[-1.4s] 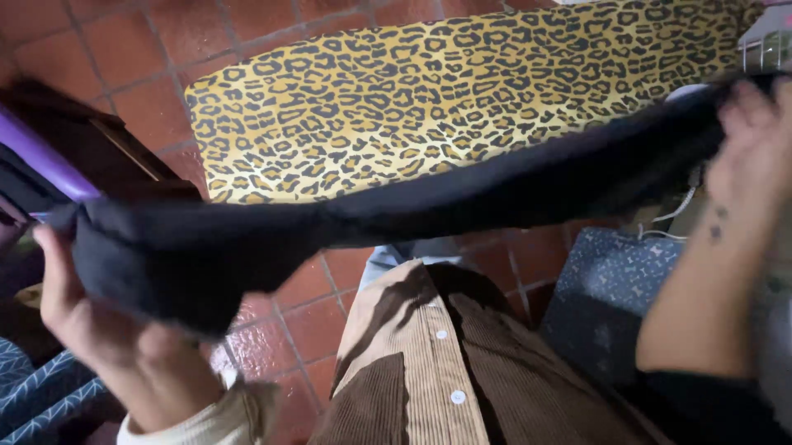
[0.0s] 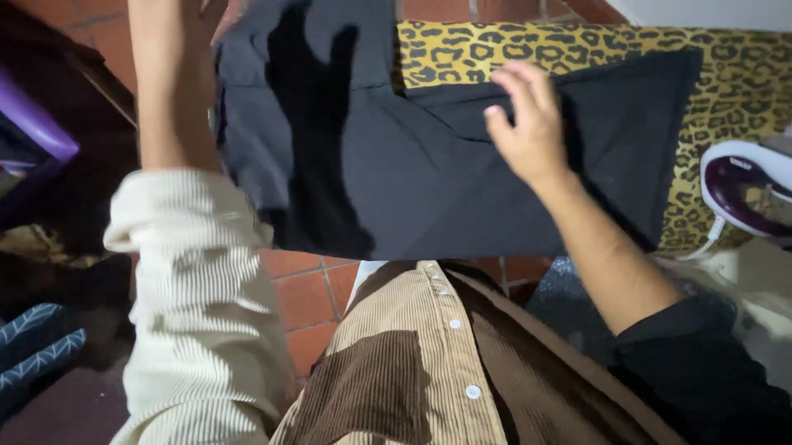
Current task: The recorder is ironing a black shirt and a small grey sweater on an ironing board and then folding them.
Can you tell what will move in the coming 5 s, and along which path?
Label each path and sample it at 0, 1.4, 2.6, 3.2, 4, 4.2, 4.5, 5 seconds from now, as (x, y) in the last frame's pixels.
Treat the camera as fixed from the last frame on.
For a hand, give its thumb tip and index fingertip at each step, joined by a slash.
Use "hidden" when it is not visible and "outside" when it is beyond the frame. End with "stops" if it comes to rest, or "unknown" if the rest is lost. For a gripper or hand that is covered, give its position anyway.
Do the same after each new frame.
black shirt: (439, 167) (411, 163) (484, 170) (470, 172) (456, 172) stops
white and purple iron: (757, 188) (757, 188) (757, 188) (757, 188) outside outside (737, 246) (664, 223)
left hand: outside (220, 127)/(196, 121) (405, 99)/(415, 71) (397, 85)/(400, 74) (393, 92)/(406, 66) (398, 96)/(413, 63) (395, 98)/(403, 77) (386, 91)/(387, 82)
right hand: (492, 107)/(496, 75) (579, 88)/(580, 68) unknown

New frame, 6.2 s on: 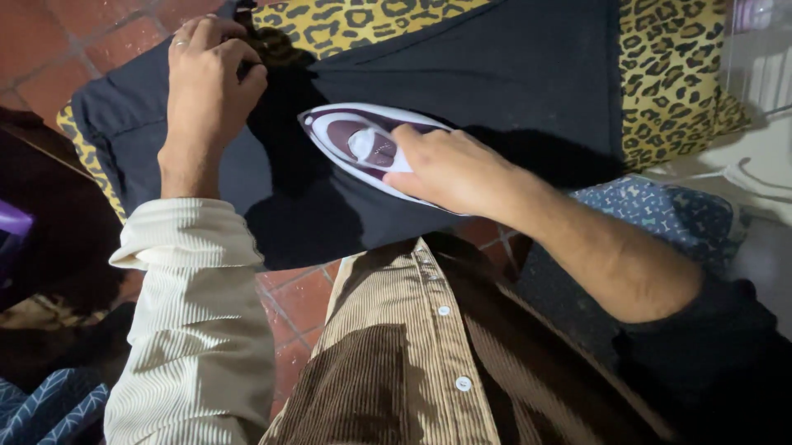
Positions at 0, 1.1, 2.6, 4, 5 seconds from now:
black shirt: (371, 93) (371, 93) (371, 93) (361, 161) (366, 158)
white and purple iron: (390, 155) (552, 179) (526, 166) (409, 157) (328, 185)
left hand: (249, 76)/(249, 64) (418, 14)/(411, 8) (357, 81)/(344, 57) (175, 237)/(173, 236) (187, 240)/(183, 241)
right hand: (395, 180)/(413, 149) (548, 204)/(569, 187) (529, 187)/(547, 159) (440, 181)/(439, 146) (355, 198)/(353, 158)

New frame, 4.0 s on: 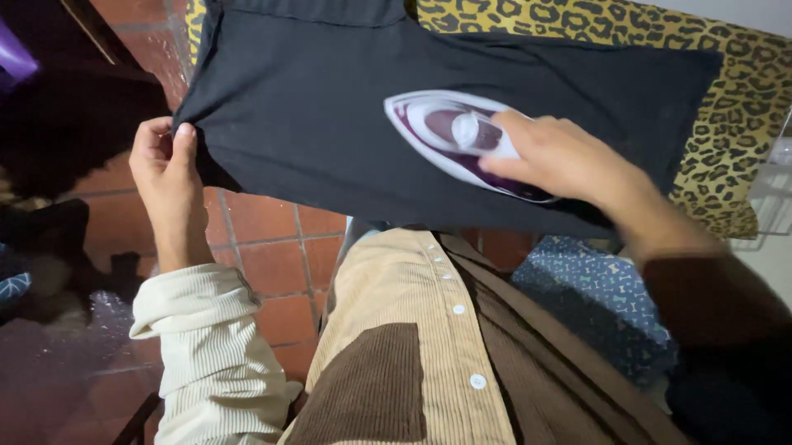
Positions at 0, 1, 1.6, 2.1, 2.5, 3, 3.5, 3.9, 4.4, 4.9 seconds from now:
black shirt: (408, 130) (418, 129) (450, 107) (450, 111) (432, 108) (443, 118) stops
white and purple iron: (473, 142) (383, 137) (328, 91) (314, 89) (320, 124) (354, 111) (412, 120) (578, 143) (778, 158) (791, 204)
left hand: (187, 127)/(184, 125) (197, 136)/(192, 135) (221, 158)/(224, 150) (213, 156)/(219, 148) (224, 163)/(212, 140) (269, 167)/(233, 131) (266, 159)/(232, 128) (336, 141)/(310, 98) (392, 130)/(379, 74) (395, 129)/(379, 72)
right hand: (494, 177)/(500, 144) (407, 160)/(415, 122) (341, 114)/(357, 75) (323, 108)/(339, 65) (341, 144)/(347, 103) (381, 127)/(375, 86) (442, 140)/(443, 103) (587, 175)/(600, 140) (734, 174)/outside (726, 202)/(755, 206)

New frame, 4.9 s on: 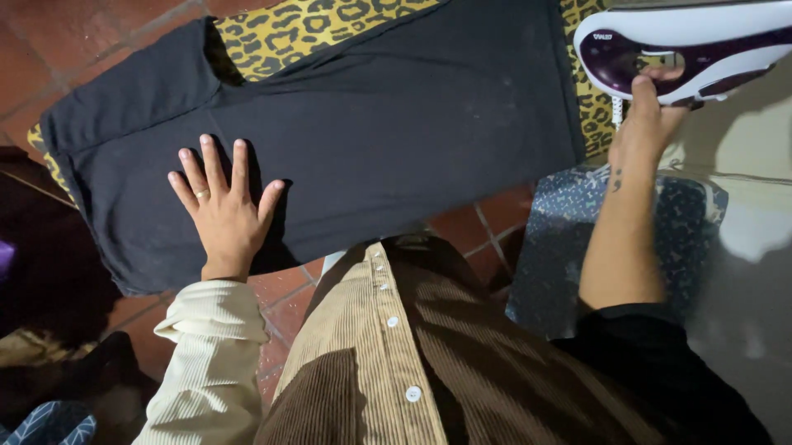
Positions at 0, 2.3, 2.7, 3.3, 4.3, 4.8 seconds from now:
black shirt: (334, 148) hidden (321, 106) (321, 100) (302, 98) (296, 93)
white and purple iron: (687, 56) (616, 24) stops

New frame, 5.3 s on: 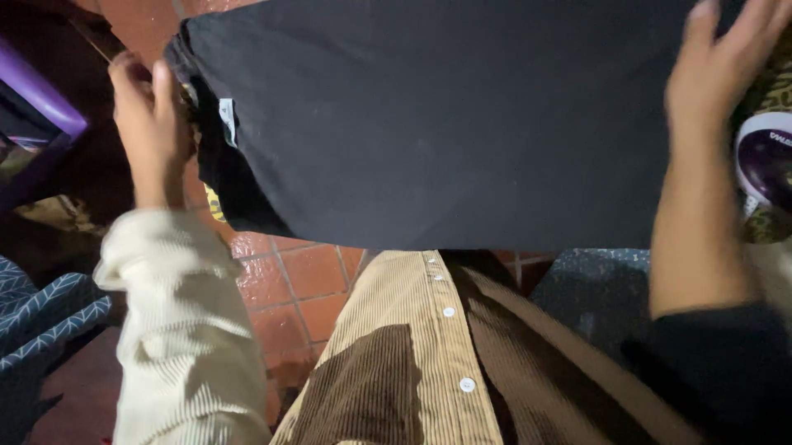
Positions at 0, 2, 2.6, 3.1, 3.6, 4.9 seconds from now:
black shirt: (439, 124) (449, 162) (441, 170) (439, 173) (418, 189) (418, 189)
white and purple iron: (767, 158) (721, 184) (631, 167) (585, 188) (503, 189) (422, 104)
left hand: (166, 73)/(148, 65) (226, 238)/(231, 244) (220, 234)/(218, 246) (227, 216)/(232, 232) (293, 205)/(263, 187) (348, 201)/(294, 158)

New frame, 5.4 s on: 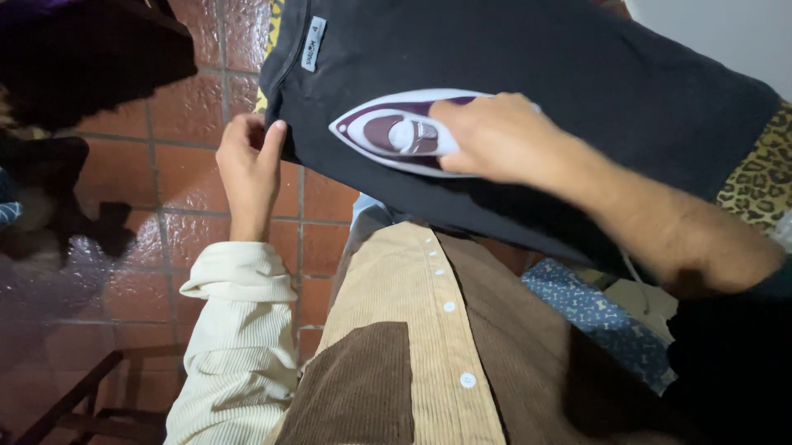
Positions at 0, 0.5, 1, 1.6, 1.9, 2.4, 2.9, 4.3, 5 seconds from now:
white and purple iron: (427, 133) (435, 20) (401, 104) (385, 91) (418, 68) (476, 145) (664, 166) (762, 241) (763, 246)
left hand: (278, 124)/(261, 120) (269, 124)/(267, 127) (271, 123)/(263, 118) (273, 124)/(261, 116) (269, 128)/(254, 123) (365, 104)/(356, 72) (427, 116)/(428, 63) (415, 112)/(409, 57) (401, 123)/(394, 68)
right hand: (449, 160)/(444, 122) (448, 23)/outside (426, 115)/(423, 78) (410, 102)/(403, 63) (440, 87)/(443, 41) (502, 168)/(506, 135) (666, 181)/(683, 165) outside (740, 257)/(760, 261)

